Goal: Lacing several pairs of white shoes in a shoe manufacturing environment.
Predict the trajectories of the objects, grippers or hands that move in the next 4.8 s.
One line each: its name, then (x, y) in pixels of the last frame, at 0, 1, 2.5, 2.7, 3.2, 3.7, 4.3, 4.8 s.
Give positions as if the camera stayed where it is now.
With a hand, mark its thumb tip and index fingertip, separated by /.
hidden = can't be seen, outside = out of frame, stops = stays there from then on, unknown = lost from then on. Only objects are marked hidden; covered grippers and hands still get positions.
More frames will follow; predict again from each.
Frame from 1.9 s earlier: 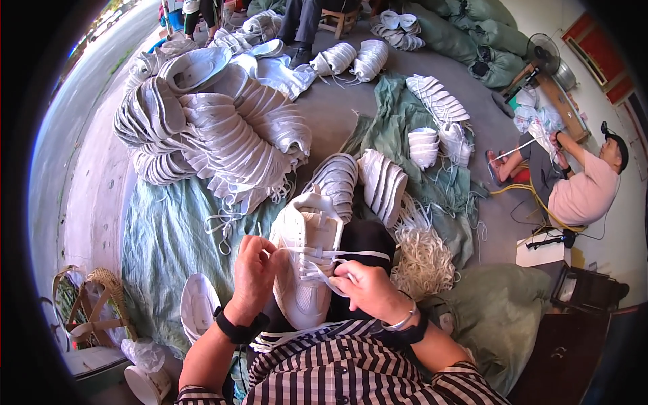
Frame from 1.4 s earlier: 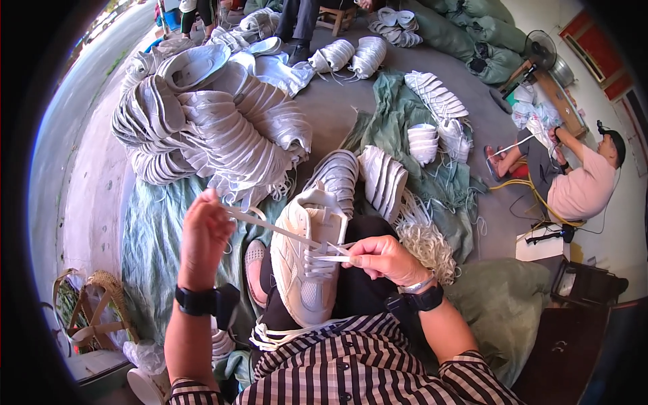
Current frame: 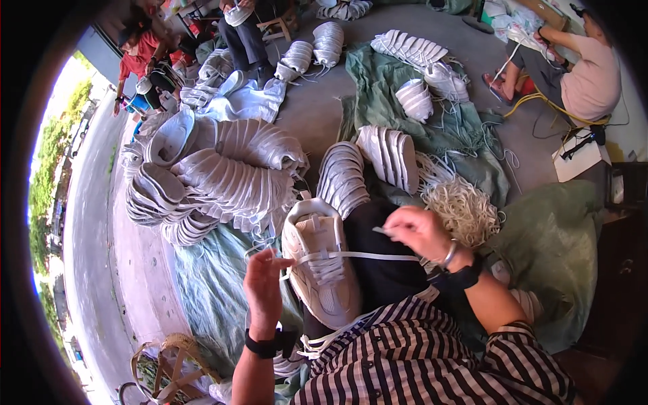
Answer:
flat white shoelace: (328, 258) (326, 261) (339, 245) (345, 254) (395, 239) (325, 260) (323, 269) (326, 266)
left hand: (275, 262)/(269, 247) (299, 259)/(300, 268) (335, 262)/(333, 247) (334, 264)/(328, 258) (345, 248)/(332, 238) (294, 266)/(297, 255) (293, 265)/(295, 257) (314, 265)/(309, 259)
right hand: (394, 227)/(393, 228) (349, 246)/(349, 244) (339, 154)/(333, 163) (337, 224)/(344, 221) unknown

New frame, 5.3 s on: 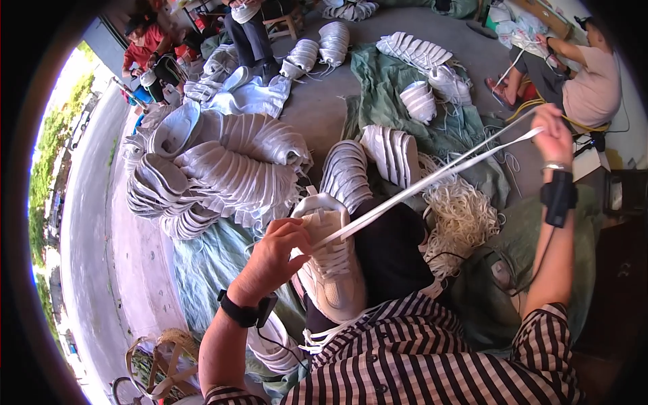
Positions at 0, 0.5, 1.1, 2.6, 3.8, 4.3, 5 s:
flat white shoelace: (354, 229) (394, 255) (332, 244) (333, 252) (323, 254) (325, 255) (338, 249)
left hand: (307, 259)/(305, 252) (354, 255)/(358, 240) (151, 265)/(157, 266) (306, 254)/(303, 250) (163, 284)/(156, 276) (297, 258)/(298, 260) (311, 238)/(308, 243)

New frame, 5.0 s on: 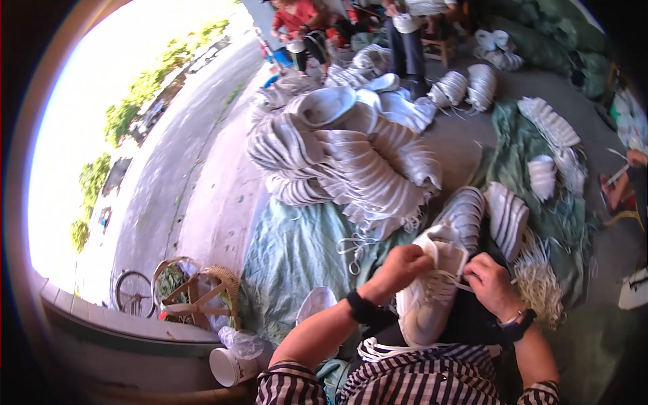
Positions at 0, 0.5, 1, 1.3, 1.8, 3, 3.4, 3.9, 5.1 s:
flat white shoelace: (444, 281) (447, 279) (444, 279) (450, 284) (435, 280) (450, 271) (439, 275) (438, 274) (432, 274)
left hand: (427, 261)/(420, 264) (433, 267)/(442, 252) (435, 267)/(445, 263) (451, 262)/(449, 262) (431, 252)/(431, 252) (355, 226)/(369, 230) (322, 221)/(332, 225) (415, 271)/(406, 262) (395, 245)/(401, 241)
right hand: (468, 275)/(468, 271) (474, 275)/(471, 271) (459, 270)/(459, 264) (466, 251)/(467, 252) (432, 268)/(426, 263) (547, 230)/(543, 231) (479, 258)/(479, 255) (465, 269)/(470, 267) (460, 271)/(459, 263)

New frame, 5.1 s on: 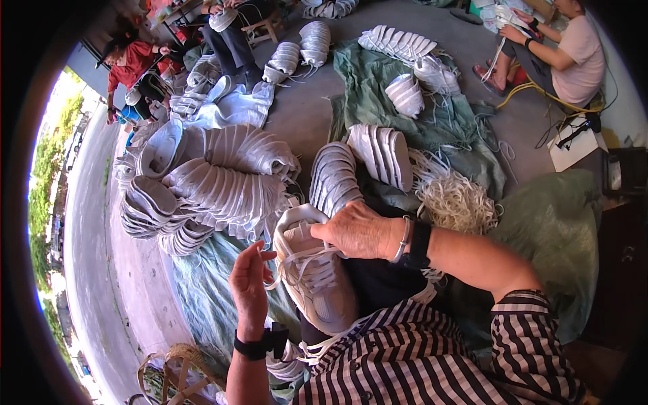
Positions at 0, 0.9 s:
left hand: (256, 255)/(262, 246) (285, 258)/(290, 264)
right hand: (337, 241)/(331, 234) (342, 228)/(350, 224)

